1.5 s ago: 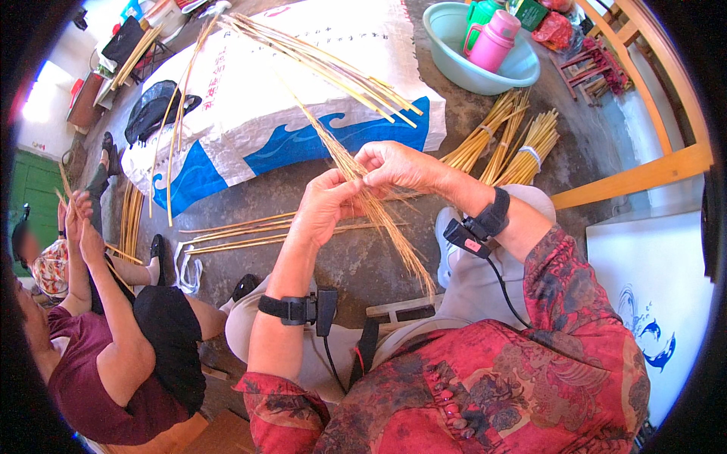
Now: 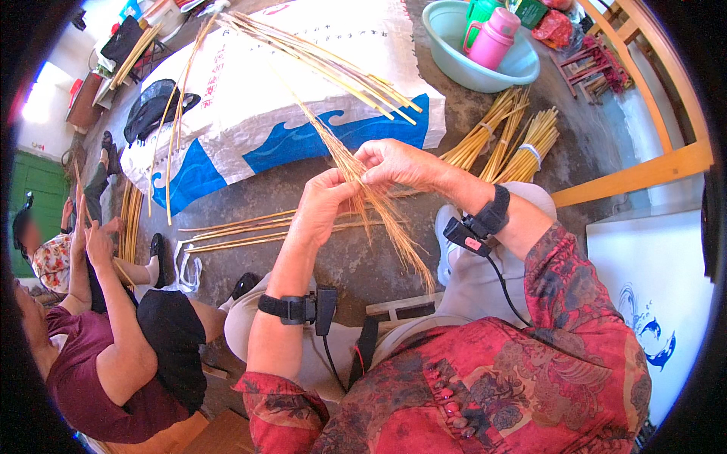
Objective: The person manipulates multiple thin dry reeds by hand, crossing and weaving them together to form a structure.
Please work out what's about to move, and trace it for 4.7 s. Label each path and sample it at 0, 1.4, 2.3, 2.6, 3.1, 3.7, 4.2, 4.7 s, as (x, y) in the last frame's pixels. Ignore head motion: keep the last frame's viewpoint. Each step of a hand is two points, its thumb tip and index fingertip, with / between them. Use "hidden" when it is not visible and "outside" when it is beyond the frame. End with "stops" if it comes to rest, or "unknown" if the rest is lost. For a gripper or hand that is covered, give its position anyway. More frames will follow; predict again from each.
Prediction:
left hand: (358, 182)/(361, 177) (356, 178)/(366, 170) (354, 175)/(358, 176) (355, 173)/(356, 174) (359, 169)/(360, 171) (358, 162)/(360, 166) (356, 157)/(360, 162) (368, 173)/(367, 176)
right hand: (363, 184)/(353, 171) (366, 178)/(355, 168) (364, 174)/(355, 169) (367, 170)/(358, 169) (366, 168)/(362, 168) (383, 164)/(377, 163) (381, 175)/(372, 169) (376, 170)/(368, 163)

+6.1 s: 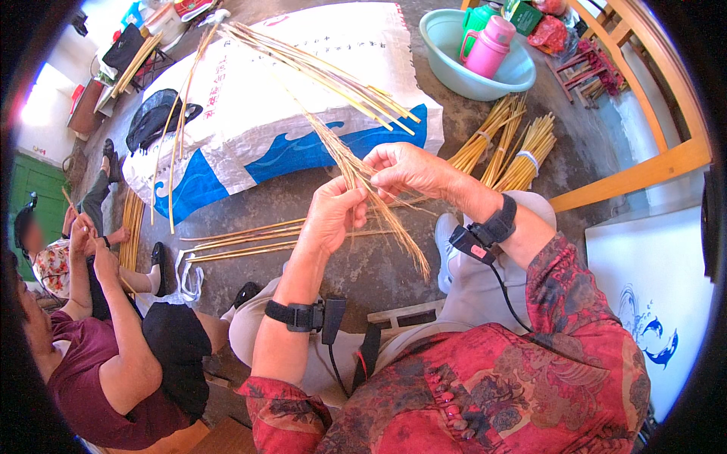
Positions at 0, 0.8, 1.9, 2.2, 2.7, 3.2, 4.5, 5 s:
left hand: (365, 186)/(365, 187) (364, 190)/(363, 192) (366, 190)/(366, 193) (363, 193)/(365, 193) (372, 201)/(371, 200) (369, 194)/(369, 194) stops
right hand: (374, 182)/(364, 174) (368, 185)/(360, 177) (365, 180)/(361, 175) (367, 182)/(362, 179) (376, 190)/(368, 183) stops

